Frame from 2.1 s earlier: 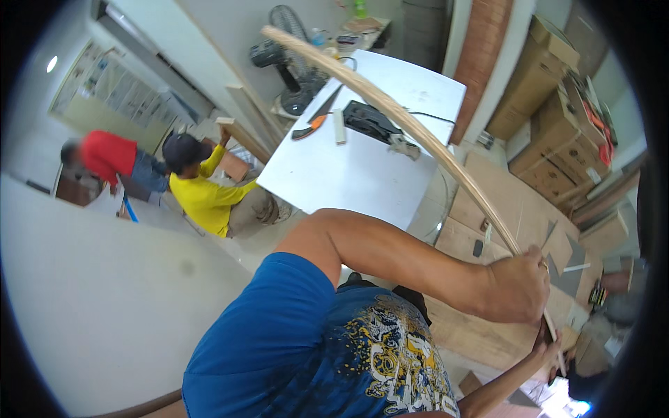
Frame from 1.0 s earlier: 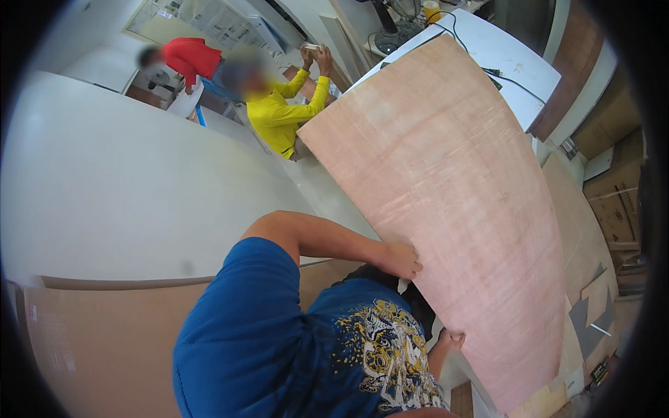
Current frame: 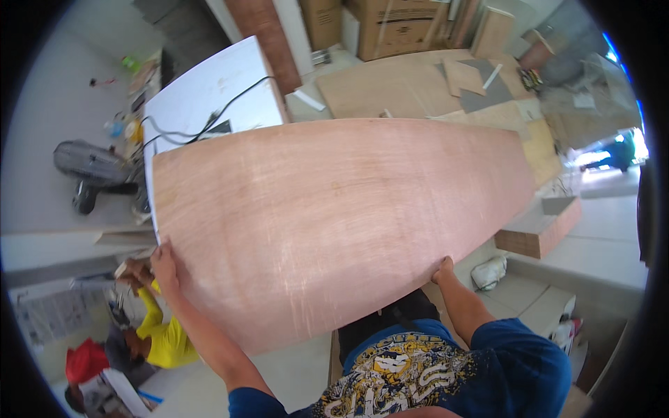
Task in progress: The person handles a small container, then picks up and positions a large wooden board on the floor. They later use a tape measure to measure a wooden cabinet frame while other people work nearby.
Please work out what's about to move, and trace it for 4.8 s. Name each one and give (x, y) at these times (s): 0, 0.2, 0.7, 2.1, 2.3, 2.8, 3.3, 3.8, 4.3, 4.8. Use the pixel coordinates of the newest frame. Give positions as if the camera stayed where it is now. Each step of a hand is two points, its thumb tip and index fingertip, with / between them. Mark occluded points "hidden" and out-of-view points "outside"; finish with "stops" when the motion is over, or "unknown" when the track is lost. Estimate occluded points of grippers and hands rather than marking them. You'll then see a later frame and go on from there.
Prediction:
large plywood board: (345, 219) (339, 217) (342, 182) (293, 192) stops
left hand: (162, 243)/(166, 249) (164, 237)/(170, 240) (136, 221)/(143, 220) (282, 329)/(282, 325) (299, 323)/(304, 311) (258, 386)/(257, 368) (280, 356)/(277, 349) (256, 367)/(255, 363) (232, 378)/(235, 376) (196, 363)/(199, 363)
right hand: (443, 254)/(434, 252) (451, 252)/(441, 250) (459, 219)/(450, 224) (327, 306)/(309, 292) (303, 383)/(279, 379) (313, 342)/(295, 342) (220, 350)/(212, 353) (177, 342)/(175, 341) (173, 327)/(173, 327) (191, 346)/(189, 335)

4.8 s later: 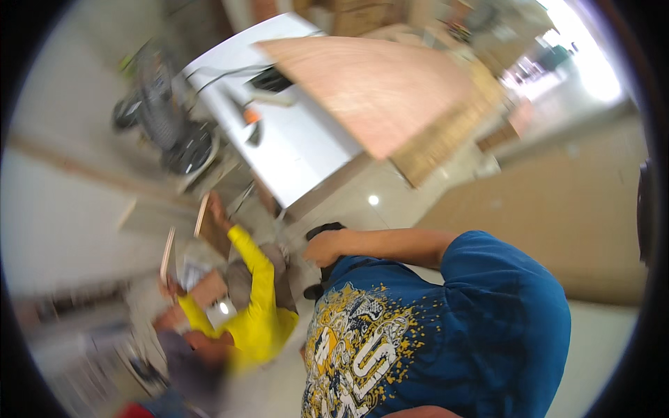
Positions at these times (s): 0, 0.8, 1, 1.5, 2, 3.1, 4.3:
left hand: (293, 332)/(296, 331) (298, 314)/(300, 316) (300, 314)/(302, 316) (297, 307)/(301, 308) (300, 317)/(302, 319) (295, 314)/(297, 318) (294, 311)/(295, 313)
right hand: (321, 267)/(312, 259) (404, 272)/(407, 273) (400, 257)/(401, 256) (395, 248)/(395, 246) (392, 246)/(392, 243) (390, 249)/(390, 246) (393, 252)/(395, 251)

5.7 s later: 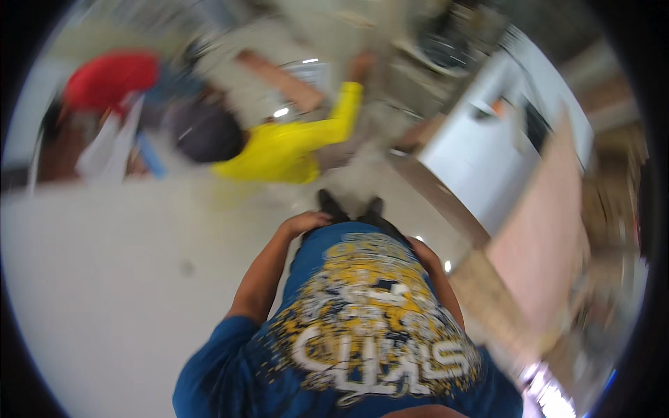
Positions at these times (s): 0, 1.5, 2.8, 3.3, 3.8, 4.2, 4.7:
left hand: (329, 223)/(331, 220) (253, 219)/(254, 226) (256, 210)/(257, 216) (249, 201)/(251, 207) (235, 175)/(237, 176) (230, 122)/(229, 117) (249, 98)/(248, 89)
right hand: (404, 240)/(398, 242) (357, 193)/(358, 195) (375, 189)/(374, 188) (380, 186)/(380, 187) (352, 199)/(357, 202) (308, 139)/(335, 147) (316, 116)/(345, 118)

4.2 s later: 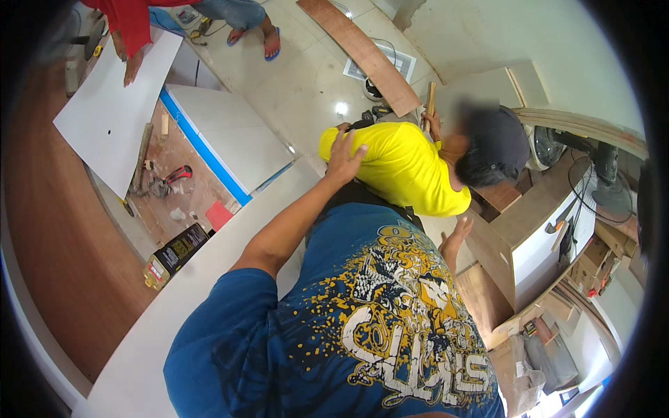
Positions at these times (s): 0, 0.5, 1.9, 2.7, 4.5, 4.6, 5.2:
left hand: (365, 148)/(352, 131) (409, 134)/(398, 111) (239, 48)/(239, 55) (239, 21)/(245, 28) outside/(161, 1) outside unknown
right hand: (462, 217)/(465, 218) (464, 186)/(478, 191) (389, 48)/(387, 57) outside unknown

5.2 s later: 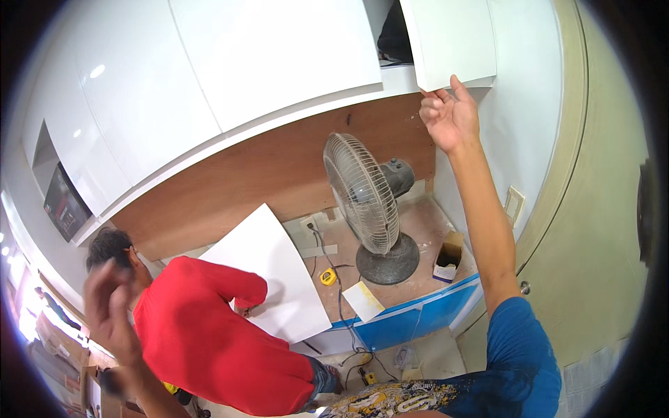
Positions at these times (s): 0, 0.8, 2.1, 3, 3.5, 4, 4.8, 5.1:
white cabinet door: (450, 42) (499, 71) hidden (369, 4) (369, 4) (369, 4) hidden hidden
white cabinet door: (277, 57) outside (191, 47) stops
white cabinet door: (144, 89) (144, 89) (144, 89) (157, 127) (108, 161) (132, 146) (179, 139) (186, 151)
white cabinet door: (78, 141) (78, 141) (78, 141) (78, 141) (78, 141) (78, 141) (85, 167) (77, 163)
yellow pencil: hidden hidden hidden (457, 347) (430, 325) (318, 306) hidden hidden
left hand: (118, 289)/(113, 267) (321, 104)/(354, 85) (316, 142)/(322, 125) (134, 168)/(144, 159) (144, 195)/(137, 200) (187, 203)/(168, 200) (128, 171)/(100, 164) (110, 190)/(96, 188)
right hand: (458, 79)/(436, 82) (496, 89)/(478, 83) (342, 82)/(346, 63) (463, 316)/(464, 311) (418, 286)/(417, 283) (292, 255)/(308, 218) (181, 196)/(182, 141) (174, 211)/(154, 151)

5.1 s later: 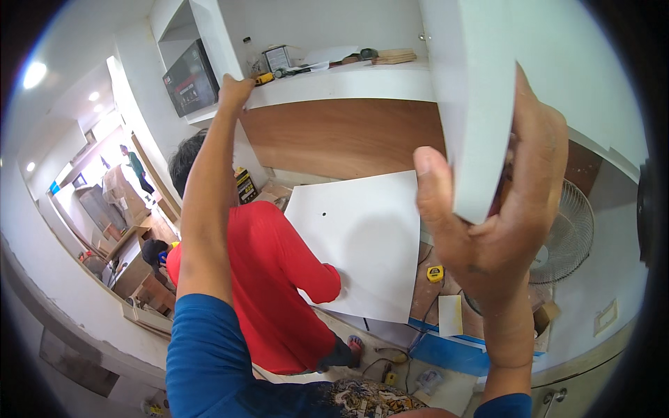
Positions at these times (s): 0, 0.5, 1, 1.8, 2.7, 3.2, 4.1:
white cabinet door: (476, 89) (495, 81) (454, 91) (430, 53) (465, 67) hidden hidden
white cabinet door: (217, 42) (230, 66) (230, 66) (230, 66) hidden hidden hidden
yellow pencil: hidden hidden (469, 217) (471, 209) (470, 250) (469, 270) (188, 365)
yellow tape measure: (264, 78) hidden hidden hidden hidden (161, 401) (210, 391)
left hand: (251, 83)/(232, 75) (279, 89)/(274, 84) (281, 71)/(269, 66) (265, 75)/(262, 75) (291, 1)/(295, 2) (105, 375)/(113, 363) (204, 367)/(213, 369)
right hand: (433, 161)/(486, 63) (464, 169)/(525, 96) (506, 167)/(557, 128) (510, 188)/(583, 154) (414, 131)/(456, 72) (435, 219)/(417, 156) (172, 346)/(175, 343)

